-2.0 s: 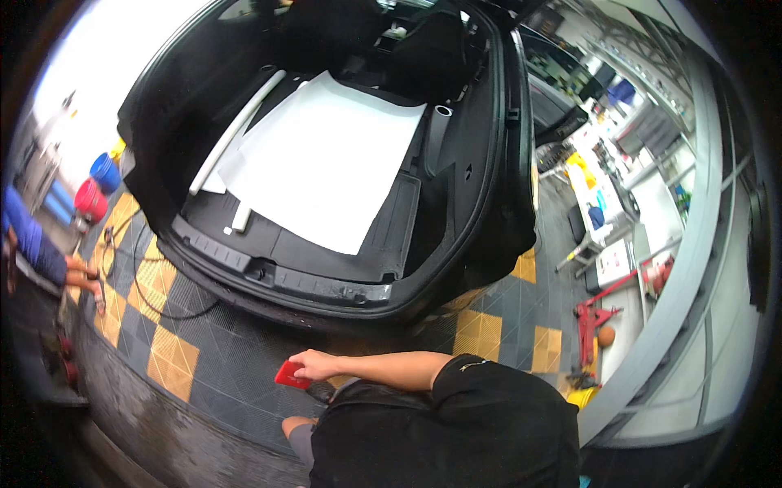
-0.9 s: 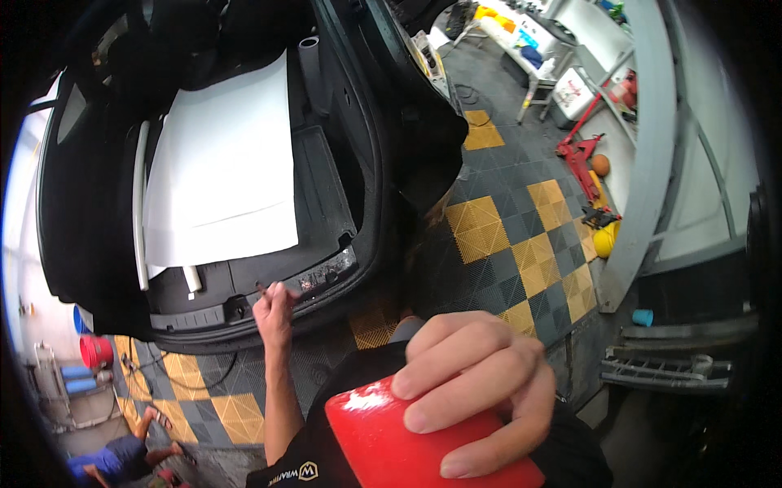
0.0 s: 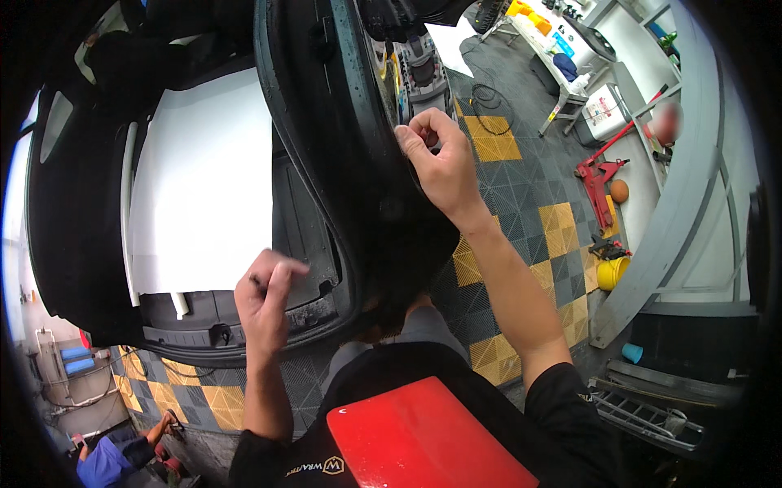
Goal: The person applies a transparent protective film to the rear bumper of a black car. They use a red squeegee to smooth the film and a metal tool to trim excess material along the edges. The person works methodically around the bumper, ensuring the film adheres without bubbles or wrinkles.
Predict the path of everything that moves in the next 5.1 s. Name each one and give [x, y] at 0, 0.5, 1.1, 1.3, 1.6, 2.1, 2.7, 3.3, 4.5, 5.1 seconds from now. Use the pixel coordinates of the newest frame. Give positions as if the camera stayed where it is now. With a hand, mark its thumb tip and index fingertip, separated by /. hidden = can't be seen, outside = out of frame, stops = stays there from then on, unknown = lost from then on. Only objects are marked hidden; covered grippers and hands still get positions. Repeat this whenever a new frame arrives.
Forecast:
red squeegee: [428, 444] [428, 444] [428, 444] [428, 444] [456, 433] [395, 110] [390, 197] [427, 126] [411, 170] [357, 191]
slim metal utility knife: [258, 283] [322, 95] [327, 109] [323, 115] [321, 116] [316, 121] [317, 126] [317, 117] [313, 123] [325, 150]
left hand: [285, 264]/[300, 270] [363, 107]/[343, 121] [377, 125]/[345, 127] [375, 126]/[344, 130] [371, 132]/[343, 131] [364, 137]/[338, 134] [365, 140]/[342, 136] [369, 128]/[336, 132] [345, 134]/[332, 135] [351, 154]/[342, 158]
right hand: [397, 131]/[412, 140] [376, 150]/[401, 147] [410, 136]/[417, 140] [431, 133]/[422, 118] [521, 335]/[524, 329] [413, 89]/[405, 74] [411, 168]/[403, 155] [440, 95]/[428, 102] [427, 127]/[419, 137] [383, 155]/[376, 153]

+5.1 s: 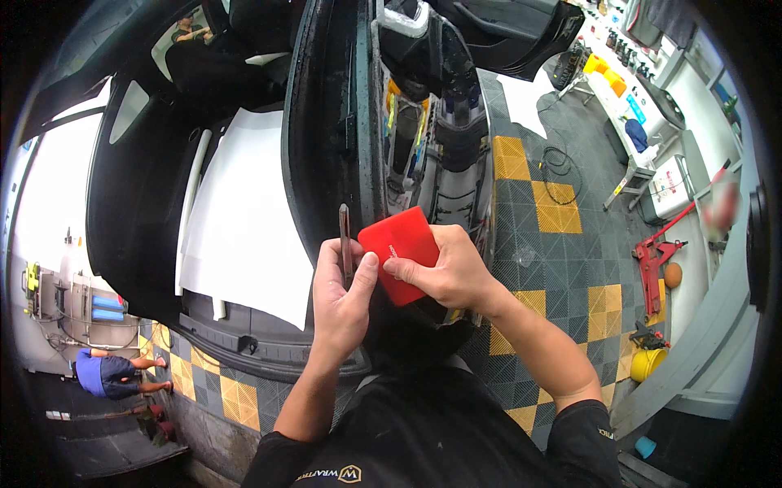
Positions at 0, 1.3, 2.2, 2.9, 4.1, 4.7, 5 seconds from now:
red squeegee: [401, 254] [451, 220] [431, 249] [425, 254] [456, 220] [553, 307] [564, 317]
slim metal utility knife: [346, 244] [350, 214] [318, 112] [324, 47] [332, 197] [374, 291] [364, 288]
left hand: [368, 253]/[362, 252] [400, 234]/[364, 221] [346, 122]/[325, 129] [358, 64]/[328, 77] [384, 208]/[340, 218] [415, 298]/[384, 294] [405, 283]/[388, 290]
right hand: [394, 262]/[393, 253] [449, 213]/[436, 214] [437, 243]/[424, 237] [432, 247]/[419, 240] [469, 213]/[455, 202] [562, 304]/[555, 295] [571, 314]/[564, 307]

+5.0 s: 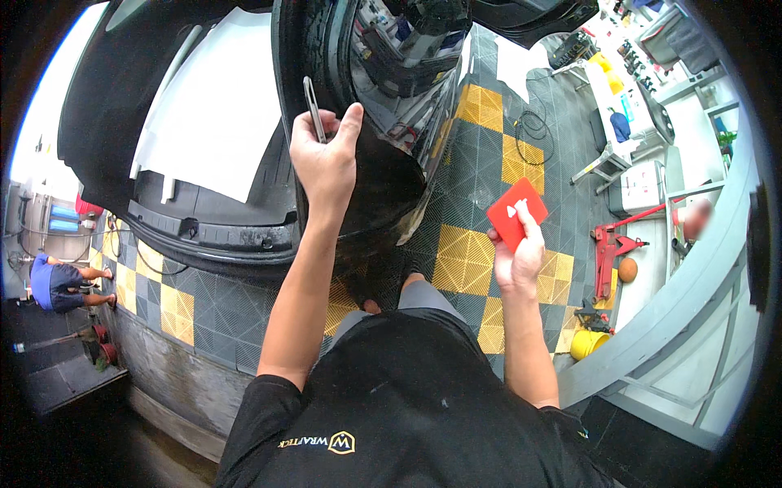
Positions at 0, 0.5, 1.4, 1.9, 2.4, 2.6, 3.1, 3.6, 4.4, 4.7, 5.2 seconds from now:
red squeegee: [517, 213] [530, 199] [363, 320] [245, 328] [122, 291] [112, 283] [97, 258] [81, 189] [91, 131] [95, 132] [107, 114]
slim metal utility knife: [314, 111] [315, 151] [317, 379] [220, 358] [221, 425] [170, 390] [92, 306] [102, 277] [98, 168] [101, 166] [105, 156]
left hand: [356, 110]/[337, 122] [351, 141]/[334, 140] [324, 381]/[334, 384] [222, 358]/[232, 357] [218, 410]/[229, 413] [198, 395]/[203, 397] [95, 311]/[97, 310] [102, 283]/[102, 283] [96, 173]/[95, 174] [98, 172]/[98, 172] [101, 162]/[101, 162]
right hand: [525, 203]/[518, 199] [535, 190]/[528, 187] [355, 320]/[353, 320] [236, 328]/[241, 328] [119, 293]/[123, 292] [109, 282]/[113, 283] [94, 257]/[97, 257] [79, 187]/[83, 188] [90, 129]/[94, 130] [95, 129]/[98, 130] [107, 111]/[111, 111]

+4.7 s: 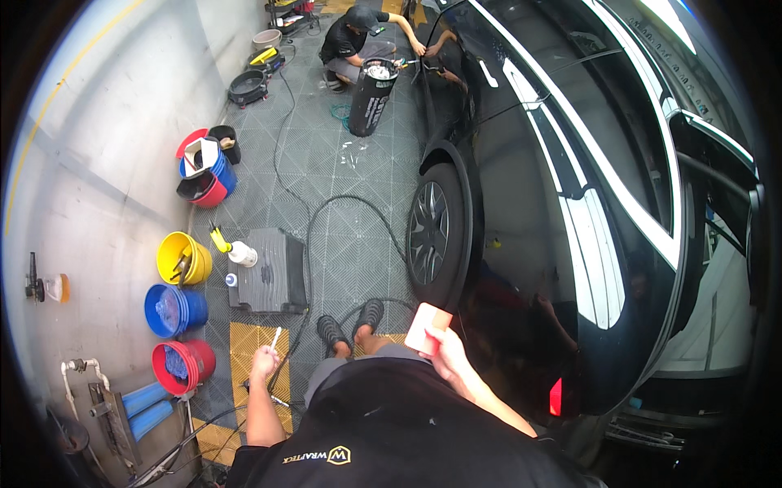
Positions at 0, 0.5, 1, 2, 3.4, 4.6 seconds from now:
red squeegee: [428, 329] [445, 287] [440, 375] outside [584, 453] [655, 371]
slim metal utility knife: [275, 339] [286, 322] [309, 241] [443, 416] [584, 398] [636, 363]
left hand: [271, 352]/[276, 354] [281, 334]/[284, 336] [300, 249]/[300, 253] [443, 422]/[428, 409] [586, 404]/[577, 406] [638, 361]/[633, 363]
right hand: [429, 324]/[424, 321] [448, 282]/[443, 280] [445, 372]/[443, 369] outside [585, 452]/[584, 451] [657, 370]/[655, 368]

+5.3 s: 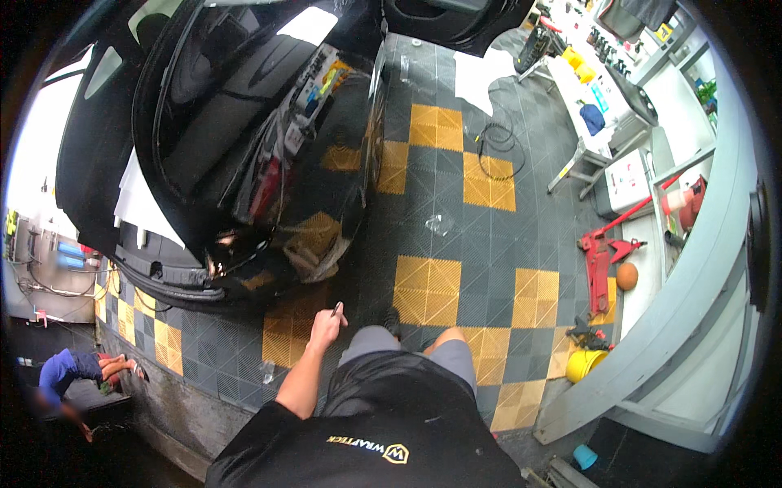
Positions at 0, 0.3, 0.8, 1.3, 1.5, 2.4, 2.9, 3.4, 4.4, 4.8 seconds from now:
red squeegee: [498, 382] [509, 369] [544, 236] [541, 206] [560, 204] [466, 69] [414, 34] [377, 14] [391, 1] [393, 7]
slim metal utility knife: [335, 311] [316, 306] [424, 259] [387, 249] [408, 178] [407, 86] [383, 43] [364, 22] [372, 1] [376, 8]
left hand: [342, 304]/[343, 325] [324, 297]/[333, 319] [429, 251]/[432, 273] [391, 240]/[407, 260] [414, 173]/[420, 194] [401, 79]/[414, 87] [388, 36]/[393, 41] [378, 19]/[371, 19] outside [388, 4]/[384, 6]
right hand: [476, 425]/[476, 425] [503, 364]/[504, 361] [540, 232]/[539, 233] [538, 203]/[537, 204] [557, 200]/[555, 201] [462, 68]/[462, 71] [414, 31]/[409, 37] [382, 7]/[373, 13] [395, 4]/[387, 5] [398, 12]/[391, 11]

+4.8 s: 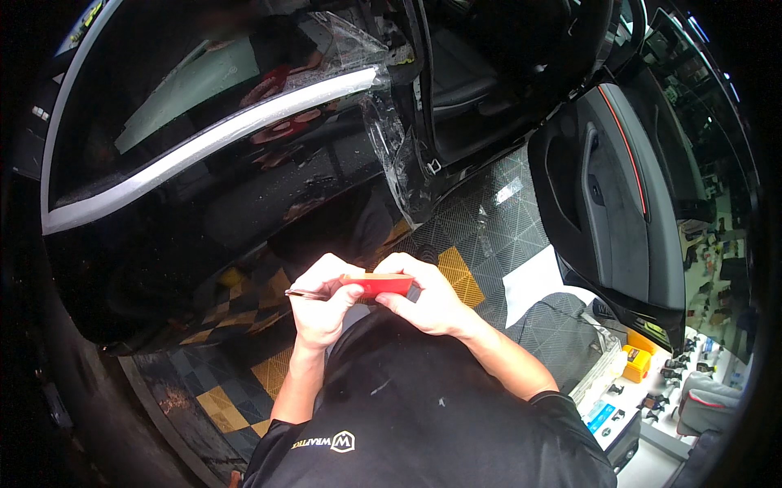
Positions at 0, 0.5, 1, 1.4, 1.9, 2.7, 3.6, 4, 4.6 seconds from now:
red squeegee: [376, 287] [321, 264] [333, 274] [334, 276] [356, 253] [369, 114] [393, 109] [451, 332] [473, 371]
slim metal utility knife: [307, 294] [251, 280] [259, 283] [264, 288] [288, 261] [236, 283] [264, 317] [360, 322] [438, 360]
left hand: [359, 286]/[354, 278] [298, 265]/[297, 260] [314, 276]/[312, 268] [325, 286]/[319, 270] [345, 255]/[338, 237] [280, 261]/[270, 234] [307, 301]/[295, 270] [403, 325]/[405, 297] [466, 364]/[462, 355]
right hand: [377, 299]/[375, 281] [381, 310]/[385, 309] [375, 318]/[365, 286] [376, 324]/[363, 286] [374, 260]/[362, 245] [380, 130]/[348, 109] [399, 123]/[391, 93] [456, 335]/[456, 323] [663, 346]/[677, 342]

